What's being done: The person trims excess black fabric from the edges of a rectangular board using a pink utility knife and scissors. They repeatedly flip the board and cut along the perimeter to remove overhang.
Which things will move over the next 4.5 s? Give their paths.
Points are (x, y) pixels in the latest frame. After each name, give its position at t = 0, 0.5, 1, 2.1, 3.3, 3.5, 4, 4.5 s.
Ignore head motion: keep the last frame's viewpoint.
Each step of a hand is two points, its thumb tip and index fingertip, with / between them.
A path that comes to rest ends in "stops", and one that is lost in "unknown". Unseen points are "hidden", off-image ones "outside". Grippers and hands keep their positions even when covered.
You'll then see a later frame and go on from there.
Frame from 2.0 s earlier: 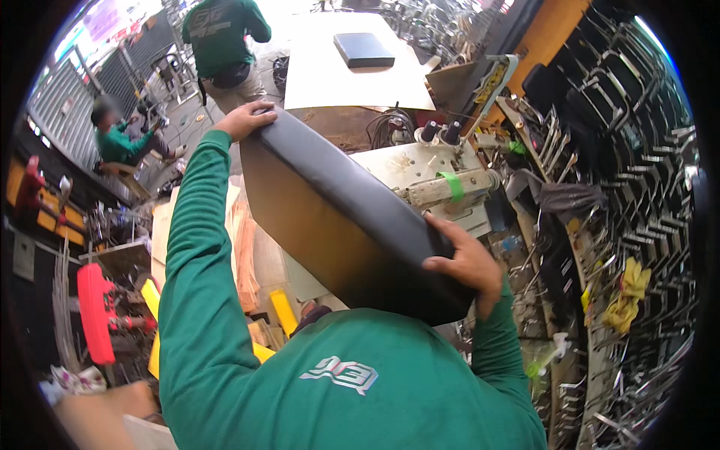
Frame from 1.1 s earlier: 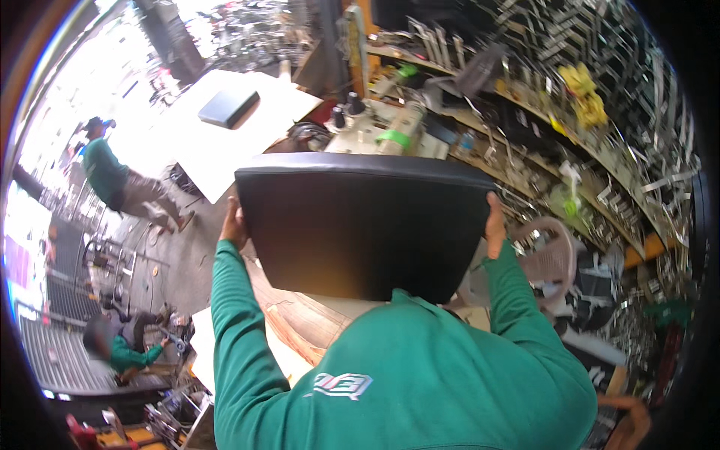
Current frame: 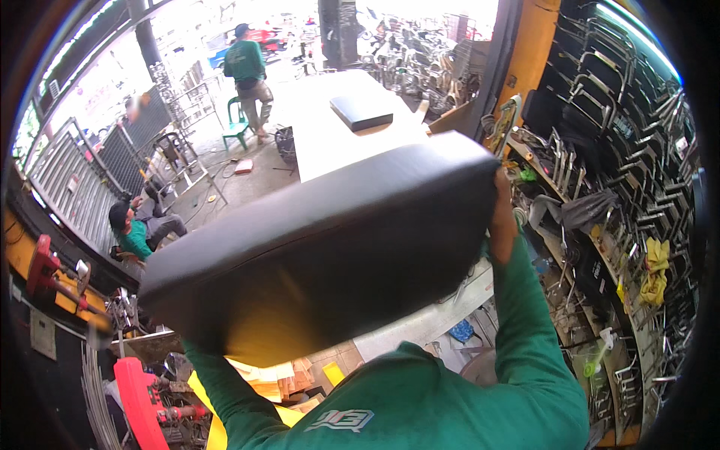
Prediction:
plywood seat cushion with black cover: (332, 247) (333, 242) (340, 287) (359, 284) (362, 290) (358, 288) (356, 279) (355, 282)
pink staple gun: hidden (440, 278) (440, 278) (444, 288) (439, 304) (456, 309) (456, 299) (427, 284)
left hand: (195, 286)/(202, 282) (384, 312)/(368, 296) (406, 355)/(406, 335) (423, 318)/(412, 328) (466, 296)/(458, 301) (421, 293)/(397, 294) (409, 297)/(399, 309) (406, 302)/(398, 300)
right hand: (497, 165)/(470, 157) (406, 236)/(377, 246) (420, 312)/(410, 329) (432, 304)/(434, 294) (445, 315)/(443, 317) (454, 322)/(455, 324) (449, 313)/(447, 317) (421, 300)/(426, 298)

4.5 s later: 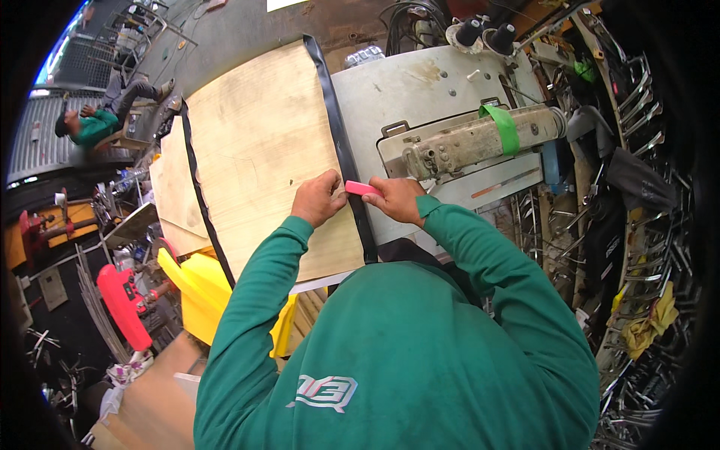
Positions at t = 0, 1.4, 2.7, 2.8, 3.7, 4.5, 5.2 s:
plywood seat cushion with black cover: (270, 163) (264, 160) (264, 179) (262, 179) (267, 193) (272, 194) (274, 202)
pink staple gun: (362, 190) (348, 170) (398, 185) (396, 181) (403, 207) (403, 207) (366, 263)
left hand: (345, 192)/(333, 189) (335, 172)/(323, 171) (351, 140)/(331, 134) (355, 129)/(337, 129) (362, 205)/(351, 205) (352, 194)/(329, 159) (351, 192)/(333, 159)
right hand: (364, 198)/(376, 190) (355, 179)/(364, 174) (401, 196)/(408, 176) (397, 196)/(406, 176) (367, 190)/(363, 182) (396, 199)/(405, 181) (374, 263)/(374, 252)

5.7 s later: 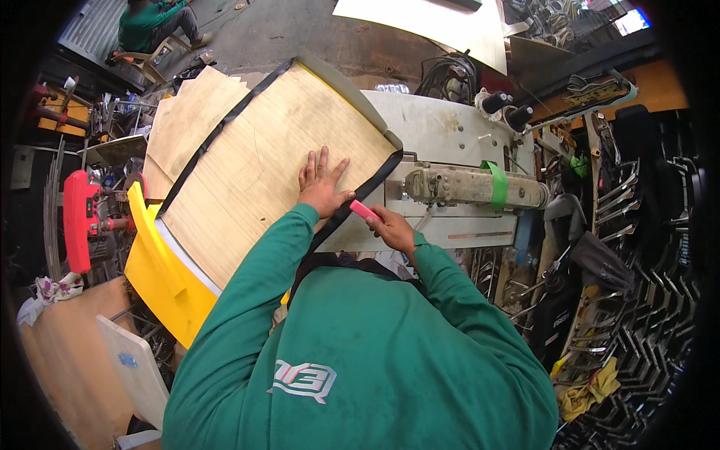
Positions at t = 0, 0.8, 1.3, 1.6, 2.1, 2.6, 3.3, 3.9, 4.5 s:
plywood seat cushion with black cover: (273, 169) (263, 178) (267, 163) (271, 169) (277, 176) (274, 184) (279, 170) (291, 161) (285, 155)
pink staple gun: (364, 211) (340, 207) (372, 215) (393, 229) (350, 235) (335, 222) (338, 244) (398, 237) (378, 189)
left hand: (350, 194)/(347, 160) (397, 183)/(393, 186) (346, 220)/(331, 214) (341, 218)/(329, 216) (334, 213)/(333, 196) (392, 224)/(383, 221) (372, 186)/(360, 170) (370, 181)/(352, 174) (393, 174)/(389, 165)
right hand: (367, 218)/(367, 216) (373, 216)/(375, 211) (375, 212)/(368, 214) (391, 227)/(383, 229) (357, 237)/(359, 231) (353, 239)/(355, 223) (338, 252)/(341, 238) (379, 241)/(383, 234) (371, 198)/(378, 194)

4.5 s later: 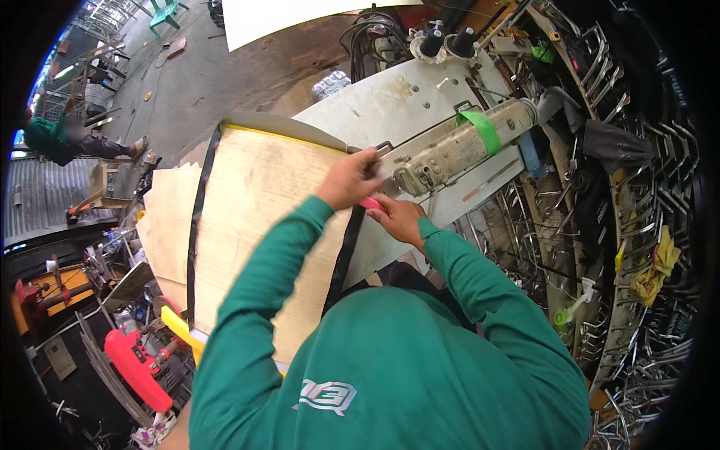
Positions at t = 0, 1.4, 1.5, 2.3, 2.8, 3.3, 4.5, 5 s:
plywood seat cushion with black cover: (270, 231) (270, 273) (268, 274) (294, 161) (274, 242) (258, 237) (329, 214) (321, 244)
pink staple gun: (372, 206) hidden hidden (412, 231) stops
left hand: (378, 184)/(369, 177) (266, 343)/(281, 319) (266, 345)/(282, 320) (244, 321)/(261, 304) (246, 329)/(261, 309) (214, 337)/(229, 318) (322, 146)/(309, 106) (352, 324)/(339, 302)
right hand: (371, 213)/(376, 202) (379, 215)/(389, 190) (375, 219)/(387, 188) (199, 379)/(185, 358) (268, 102)/(291, 83) (296, 131)/(304, 125) (351, 326)/(348, 326) (374, 333)/(382, 323)

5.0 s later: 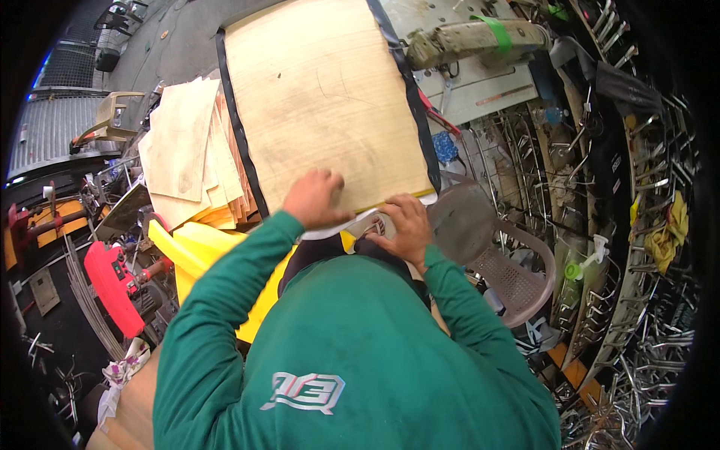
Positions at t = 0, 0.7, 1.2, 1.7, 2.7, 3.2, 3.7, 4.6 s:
plywood seat cushion with black cover: (326, 107) (291, 142) (262, 0) outside (310, 55) (308, 58) (314, 59) (316, 61)
pink staple gun: (434, 112) (434, 112) (434, 112) (434, 112) (434, 112) (434, 112) (434, 112) (479, 177)
left hand: (349, 210)/(338, 184) (248, 232)/(237, 222) unknown
right hand: (374, 224)/(385, 211) (321, 241)/(315, 228) unknown

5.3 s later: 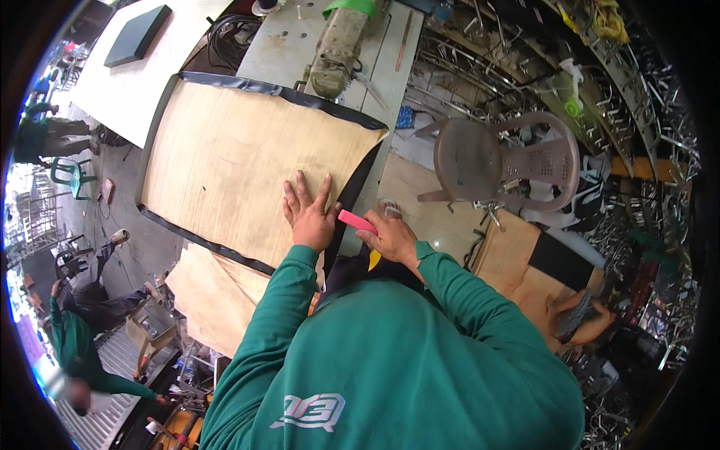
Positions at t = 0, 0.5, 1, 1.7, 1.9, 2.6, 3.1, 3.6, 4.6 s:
plywood seat cushion with black cover: (257, 174) (249, 172) (249, 172) (263, 165) (265, 158) (259, 154) (267, 150) (266, 157) (257, 162)
pink staple gun: (358, 223) (344, 209) (366, 220) (440, 165) (459, 165) (450, 155) (431, 144) (431, 145) (429, 159)
left hand: (336, 206)/(329, 176) (378, 198)/(375, 200) (422, 219)/(417, 215) (381, 146)/(360, 140) (374, 142)/(354, 132) (365, 143)/(347, 142) (372, 151)/(349, 143) (369, 163)/(358, 135) (354, 148)/(335, 149)
right hand: (358, 235)/(370, 225) (366, 229)/(368, 219) (385, 231)/(386, 217) (431, 174)/(430, 180) (450, 171)/(446, 179) (443, 164)/(437, 171) (425, 155)/(422, 161) (425, 153)/(419, 161) (423, 167)/(420, 176)

